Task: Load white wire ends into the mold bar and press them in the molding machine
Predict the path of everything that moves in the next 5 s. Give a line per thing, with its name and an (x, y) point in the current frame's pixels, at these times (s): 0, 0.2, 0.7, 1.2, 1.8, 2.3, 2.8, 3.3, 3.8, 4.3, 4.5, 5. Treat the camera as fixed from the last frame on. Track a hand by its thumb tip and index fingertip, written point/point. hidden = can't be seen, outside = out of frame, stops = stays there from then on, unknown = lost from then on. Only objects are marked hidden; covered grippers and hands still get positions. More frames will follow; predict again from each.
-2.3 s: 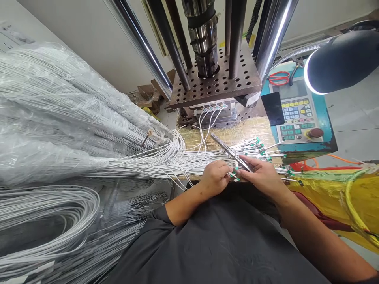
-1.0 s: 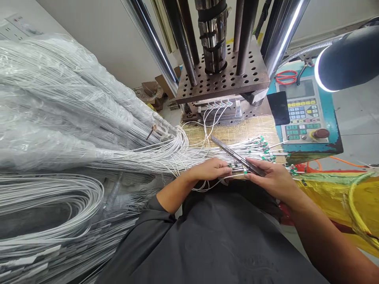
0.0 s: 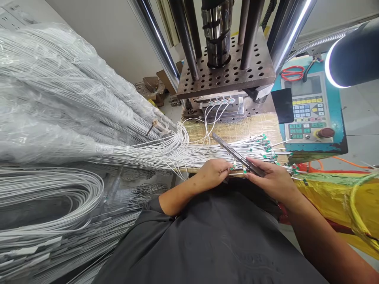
small bunch of white wires with green tips: (227, 170) (228, 170) (230, 170) (231, 171) (231, 173) (233, 173) (225, 170) (226, 170) (226, 170) (223, 170) (214, 172) (221, 169)
left hand: (229, 169)/(231, 174) (230, 169)/(231, 173) (231, 171)/(230, 175) (231, 172)/(229, 177) (232, 174)/(230, 179) (234, 173)/(233, 179) (229, 165)/(230, 165) (229, 167)/(231, 169) (228, 165)/(227, 169) (224, 162)/(227, 162) (214, 153)/(217, 151) (224, 159)/(223, 164)

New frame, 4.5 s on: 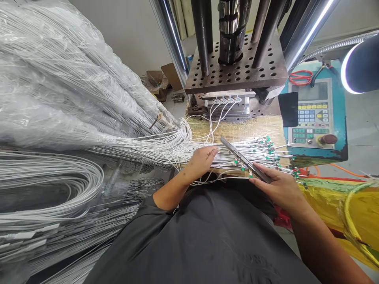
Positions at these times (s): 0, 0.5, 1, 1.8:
small bunch of white wires with green tips: (217, 170) (224, 168) (225, 167) (229, 166)
left hand: (218, 151)/(221, 150) (228, 158)/(226, 163) (228, 158)/(226, 162) (234, 153)/(231, 158)

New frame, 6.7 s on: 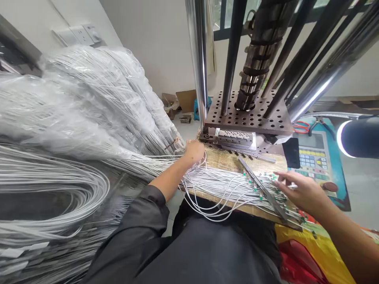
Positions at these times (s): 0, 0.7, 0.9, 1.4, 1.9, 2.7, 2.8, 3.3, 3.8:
long metal mold bar: (263, 189) (259, 182) (260, 178) (257, 173) (262, 179) stops
small bunch of white wires with green tips: (222, 201) (228, 200) (228, 196) (230, 198) stops
left hand: (209, 148)/(205, 147) (246, 175)/(250, 175) (246, 179)/(254, 171) (247, 181)/(244, 182) (250, 184)/(251, 187) (249, 185)/(250, 187) (249, 186)/(249, 188) (250, 185)/(249, 186) (253, 180)/(253, 170)
right hand: (274, 180)/(271, 173) (264, 195)/(264, 186) (263, 190)/(262, 181) (268, 189)/(266, 179) (272, 196)/(270, 186) (273, 198)/(270, 187) (272, 198)/(270, 187) (272, 198)/(270, 187) (269, 192)/(265, 181)

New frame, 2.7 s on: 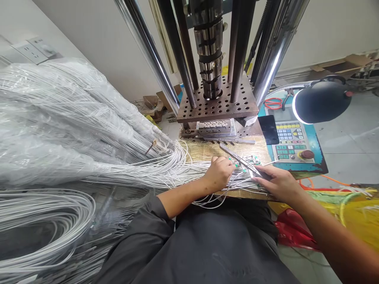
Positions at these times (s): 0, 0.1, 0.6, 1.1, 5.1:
small bunch of white wires with green tips: (220, 188) (220, 188) (219, 188) (218, 186) (207, 155)
left hand: (231, 170)/(233, 172) (231, 171)/(233, 172) (231, 170)/(232, 171) (233, 164)/(233, 155) (201, 132)/(205, 133)
right hand: (254, 177)/(251, 167) (254, 177)/(251, 167) (253, 177)/(251, 167) (249, 173)/(245, 163) (212, 131)/(204, 126)

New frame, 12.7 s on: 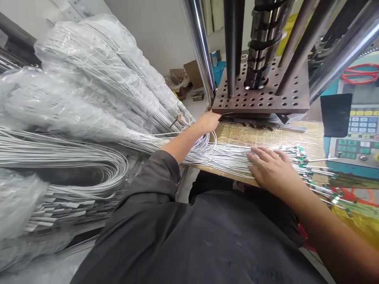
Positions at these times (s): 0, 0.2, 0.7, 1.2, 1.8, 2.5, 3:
small bunch of white wires with green tips: hidden (209, 127) (199, 126) stops
right hand: (252, 165)/(248, 155) (245, 167)/(242, 159) (232, 169)/(232, 158) (235, 169)/(233, 160) (234, 157)/(230, 145) (262, 157)/(270, 147) (257, 167)/(309, 147)

